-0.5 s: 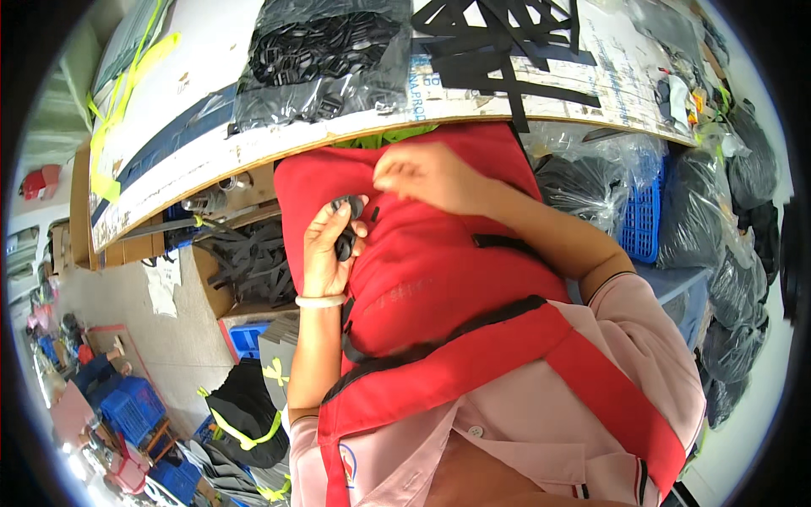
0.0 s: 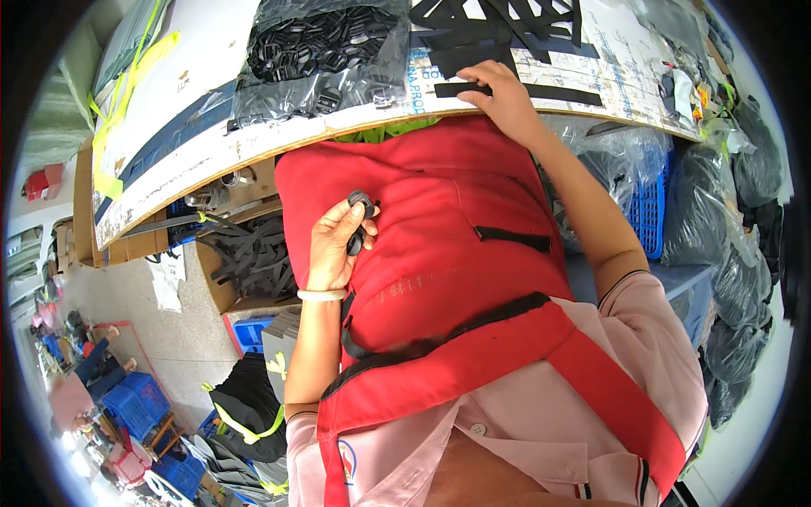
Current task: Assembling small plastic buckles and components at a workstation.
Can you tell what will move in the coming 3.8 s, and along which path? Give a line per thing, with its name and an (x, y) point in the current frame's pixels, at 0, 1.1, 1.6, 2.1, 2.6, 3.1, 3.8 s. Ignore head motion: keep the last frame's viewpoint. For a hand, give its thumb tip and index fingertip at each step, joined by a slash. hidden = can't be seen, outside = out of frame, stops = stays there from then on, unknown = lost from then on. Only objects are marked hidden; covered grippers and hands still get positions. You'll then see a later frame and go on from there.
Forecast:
black plastic buckle: (361, 204) (376, 191) (381, 187) (363, 183) (365, 185) (356, 183) (353, 233)
black webbing strap: hidden hidden (435, 179) (442, 218) (444, 221) (384, 190) (363, 206)
left hand: (356, 205)/(365, 204) (371, 193)/(382, 201) (378, 193)/(386, 194) (367, 193)/(362, 180) (370, 197)/(368, 183) (352, 185)/(360, 177) (333, 234)/(343, 227)
right hand: (466, 95)/(465, 80) (451, 91)/(461, 86) (418, 154)/(416, 144) (388, 174)/(387, 184) (377, 173)/(369, 173) (381, 175)/(385, 171) (378, 174)/(380, 180)

